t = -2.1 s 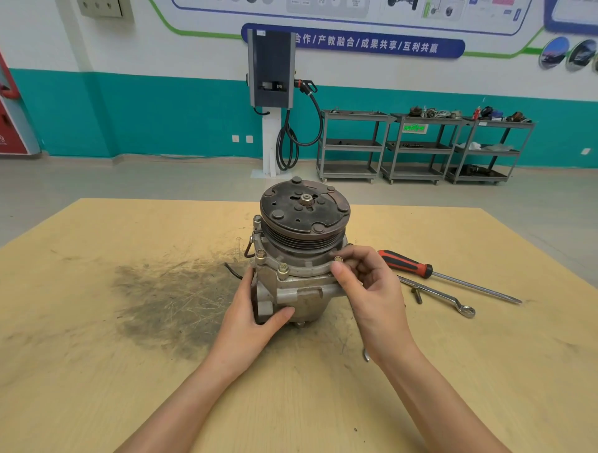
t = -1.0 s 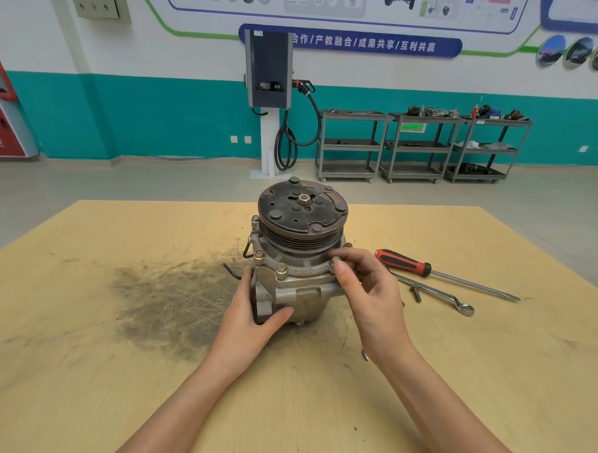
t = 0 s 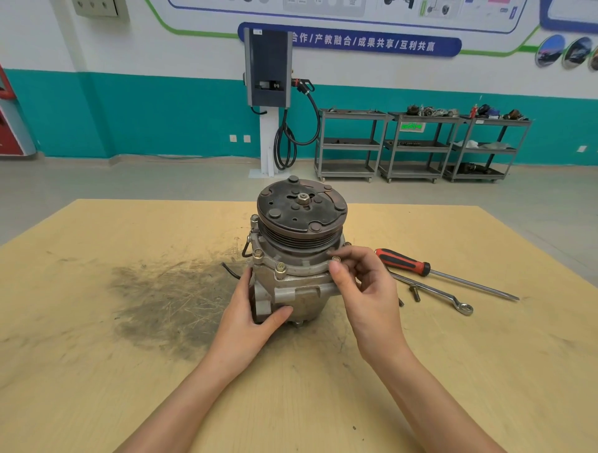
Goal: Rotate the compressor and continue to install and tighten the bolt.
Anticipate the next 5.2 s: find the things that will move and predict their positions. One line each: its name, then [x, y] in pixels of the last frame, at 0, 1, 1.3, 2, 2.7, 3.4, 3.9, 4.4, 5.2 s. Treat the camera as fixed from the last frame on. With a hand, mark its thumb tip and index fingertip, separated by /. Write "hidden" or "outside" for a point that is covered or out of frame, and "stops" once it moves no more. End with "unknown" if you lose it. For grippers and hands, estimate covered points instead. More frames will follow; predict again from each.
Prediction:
right hand: [327, 262]/[331, 255] [324, 264]/[334, 255] [331, 262]/[327, 254] [323, 263]/[333, 259] [331, 263]/[327, 256] [323, 263]/[336, 259] [323, 261]/[336, 257] [328, 261]/[330, 258] [384, 243]/[386, 245]

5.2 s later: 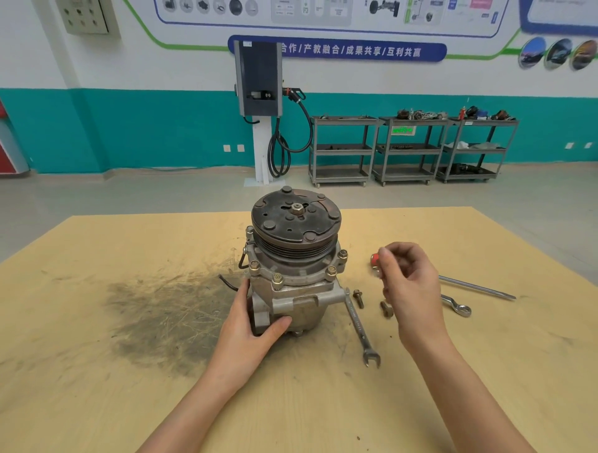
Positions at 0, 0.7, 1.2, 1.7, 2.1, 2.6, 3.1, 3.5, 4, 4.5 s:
silver open-end wrench: [360, 328] [363, 313] [387, 281] [418, 263] [406, 265] [397, 272] [382, 267] [395, 272] [388, 270] [387, 266]
right hand: [380, 249]/[381, 251] [350, 311]/[363, 319] [388, 265]/[386, 247] [422, 245]/[384, 258] [405, 250]/[368, 263] [389, 257]/[359, 269] [380, 251]/[355, 263] [385, 256]/[358, 268] [382, 252]/[355, 266] [380, 250]/[355, 265]

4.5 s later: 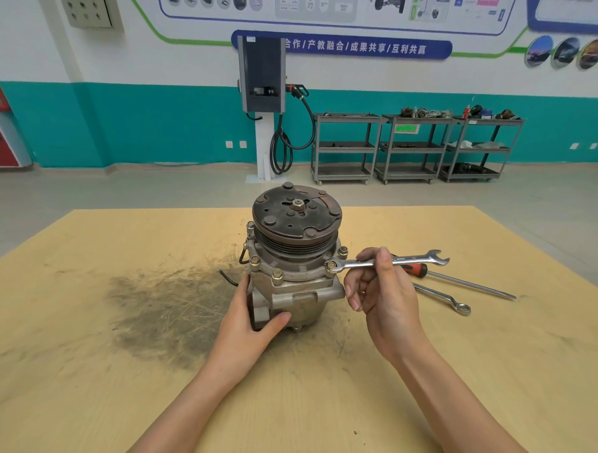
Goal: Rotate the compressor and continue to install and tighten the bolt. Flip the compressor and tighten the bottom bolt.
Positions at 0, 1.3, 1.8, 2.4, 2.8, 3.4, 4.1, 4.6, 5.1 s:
metal compressor with black pulley: [294, 259] [295, 261] [298, 260] [298, 267] [290, 264] [266, 285] [223, 294] [250, 299] [257, 298]
silver open-end wrench: [387, 262] [429, 291] [436, 349] [410, 326] stops
left hand: [285, 314]/[263, 272] [285, 312]/[252, 271] [289, 315]/[254, 266] [359, 244]/[361, 180] [329, 243]/[333, 200] [258, 278]/[274, 218] [169, 288]/[166, 245] [187, 287]/[183, 251] [193, 281]/[196, 253]
right hand: [381, 247]/[355, 261] [401, 287]/[389, 288] [434, 345]/[410, 299] [356, 291]/[351, 278] [348, 274]/[338, 276] [320, 271]/[288, 276] [287, 267]/[265, 270] [312, 249]/[294, 263] [313, 239]/[295, 254]

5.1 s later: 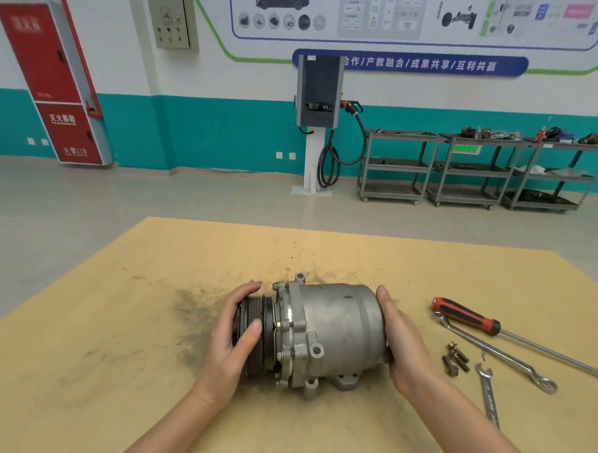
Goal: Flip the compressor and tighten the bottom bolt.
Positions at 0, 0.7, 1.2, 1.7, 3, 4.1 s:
metal compressor with black pulley: [311, 334] [310, 326] [344, 321] [331, 299] [333, 307] [351, 310]
left hand: [260, 318]/[262, 286] [244, 282]/[261, 280] [272, 281]/[291, 275] [268, 289]/[270, 276] [277, 292]/[295, 277] [351, 387]/[312, 297]
right hand: [378, 284]/[356, 296] [372, 283]/[356, 301] [402, 269]/[384, 284] [339, 220]/[345, 206] [403, 277]/[355, 276] [442, 359]/[450, 341]

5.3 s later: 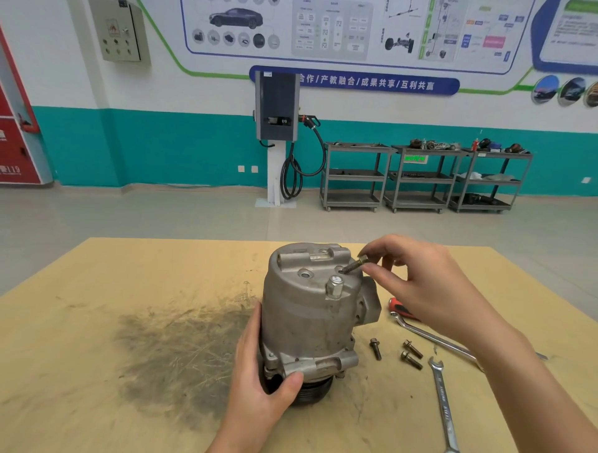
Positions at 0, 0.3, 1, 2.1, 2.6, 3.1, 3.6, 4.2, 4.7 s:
dark thick flange bolt: [355, 264] [346, 260] [341, 267] stops
right hand: [361, 264]/[355, 257] [351, 257]/[346, 251] [344, 265]/[330, 259] [345, 263]/[333, 258] [338, 256]/[339, 263] [338, 261]/[336, 258] [342, 264]/[334, 259] [345, 262]/[335, 256] [330, 257]/[338, 257]

